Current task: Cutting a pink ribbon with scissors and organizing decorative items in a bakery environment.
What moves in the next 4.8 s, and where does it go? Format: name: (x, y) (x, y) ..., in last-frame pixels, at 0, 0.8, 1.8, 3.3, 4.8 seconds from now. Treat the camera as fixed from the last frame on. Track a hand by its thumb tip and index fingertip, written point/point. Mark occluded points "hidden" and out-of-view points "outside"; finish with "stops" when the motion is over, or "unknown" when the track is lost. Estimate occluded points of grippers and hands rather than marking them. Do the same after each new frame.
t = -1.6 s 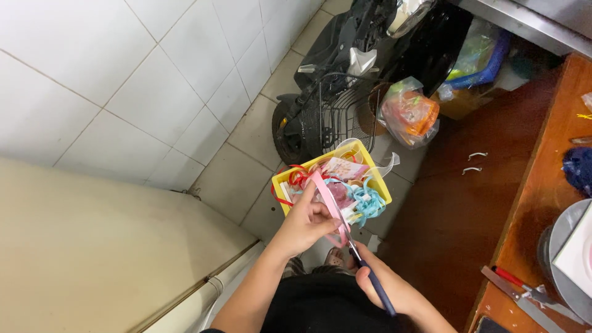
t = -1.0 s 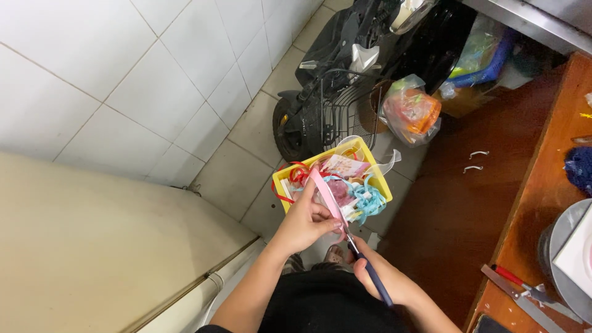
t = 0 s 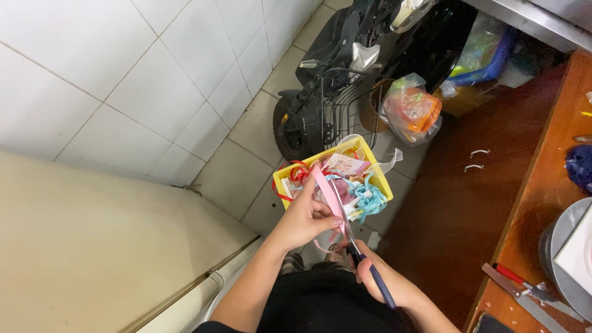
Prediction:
left hand: (337, 224)/(316, 163) (339, 226)/(318, 165) (341, 230)/(317, 172) (335, 225)/(324, 173) (340, 231)/(319, 169)

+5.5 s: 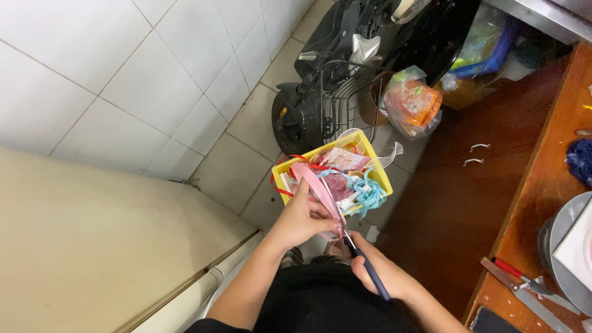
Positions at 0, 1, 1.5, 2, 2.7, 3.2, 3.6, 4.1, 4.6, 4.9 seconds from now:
scissors with dark blue handles: (347, 236) (347, 237) (349, 237) (358, 228) (356, 233) (356, 235) (357, 233) (358, 232) (363, 229) (362, 230)
pink ribbon: (323, 194) (320, 196) (316, 183) (325, 181) (321, 180) (320, 192) (327, 201) (335, 207) (341, 202) (346, 199)
left hand: (335, 227)/(317, 176) (331, 229)/(324, 194) (306, 169)/(318, 161) (328, 183)/(333, 177) (320, 200)/(310, 161) (318, 201)/(321, 161) (319, 212)/(334, 186) (335, 217)/(338, 219) (339, 208)/(336, 212) (345, 207)/(342, 199)
right hand: (355, 255)/(341, 237) (355, 255)/(340, 247) (363, 246)/(335, 244) (375, 226)/(342, 242) (372, 238)/(344, 245) (382, 243)/(342, 249) (386, 245)/(344, 246) (389, 246)/(345, 246) (397, 242)/(346, 239) (399, 243)/(344, 239)

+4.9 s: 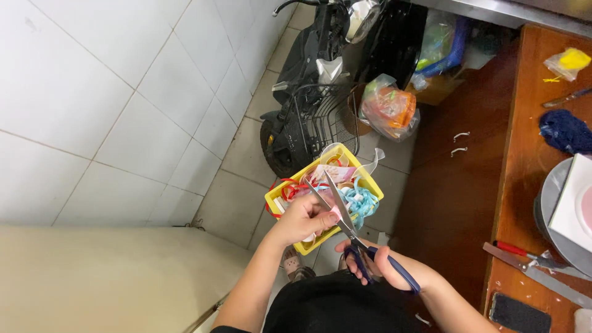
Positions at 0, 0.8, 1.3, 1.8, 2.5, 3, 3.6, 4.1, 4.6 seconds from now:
scissors with dark blue handles: (352, 239) (352, 240) (353, 241) (354, 244) (356, 247) (355, 245) (354, 242) (355, 243) (376, 232)
pink ribbon: (334, 213) (328, 219) (330, 217) (331, 220) (332, 226) (340, 231) (342, 236) (336, 243) (356, 236)
left hand: (334, 220)/(330, 214) (337, 234)/(337, 227) (340, 234)/(337, 229) (339, 235)/(333, 235) (336, 237)/(350, 228) (340, 233)/(345, 230) (344, 236)/(346, 235) (345, 238)/(346, 238) (356, 225)/(358, 225)
right hand: (386, 244)/(340, 251) (386, 250)/(339, 252) (391, 246)/(337, 258) (380, 259)/(341, 262) (371, 268)/(348, 255) (384, 267)/(344, 258) (393, 255)/(339, 251) (388, 255)/(341, 259) (391, 237)/(361, 242)

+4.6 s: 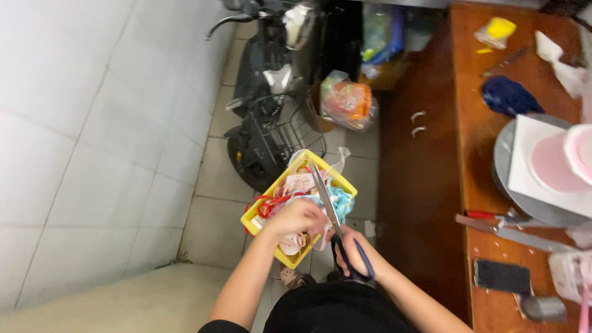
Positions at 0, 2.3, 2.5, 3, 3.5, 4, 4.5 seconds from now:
scissors with dark blue handles: (338, 230) (566, 221) outside stops
pink ribbon: (324, 236) (416, 36) (500, 17) (564, 27) (569, 6) (564, 9) outside
left hand: (321, 225)/(324, 225) (411, 10)/outside (478, 12)/(489, 2) (557, 21)/(563, 11) (562, 10)/outside outside outside
right hand: (350, 232)/(328, 241) (527, 234)/(527, 220) (544, 136)/(541, 123) (573, 26)/(575, 25) (580, 12)/outside outside outside

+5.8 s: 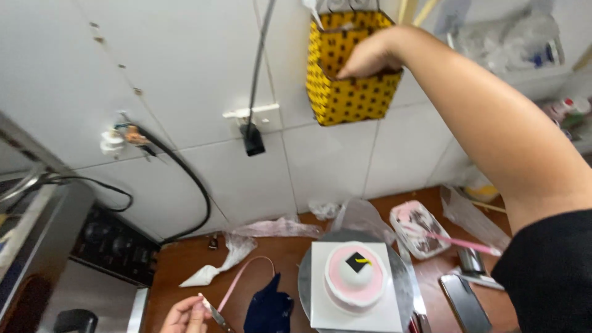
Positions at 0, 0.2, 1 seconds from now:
pink ribbon: (239, 275) (235, 251) (250, 214)
left hand: (198, 309)/(197, 300) (187, 294)/(187, 287) (206, 244)/(208, 239)
right hand: (342, 78)/(350, 77) (339, 44)/(341, 38) (414, 4)/(412, 9)

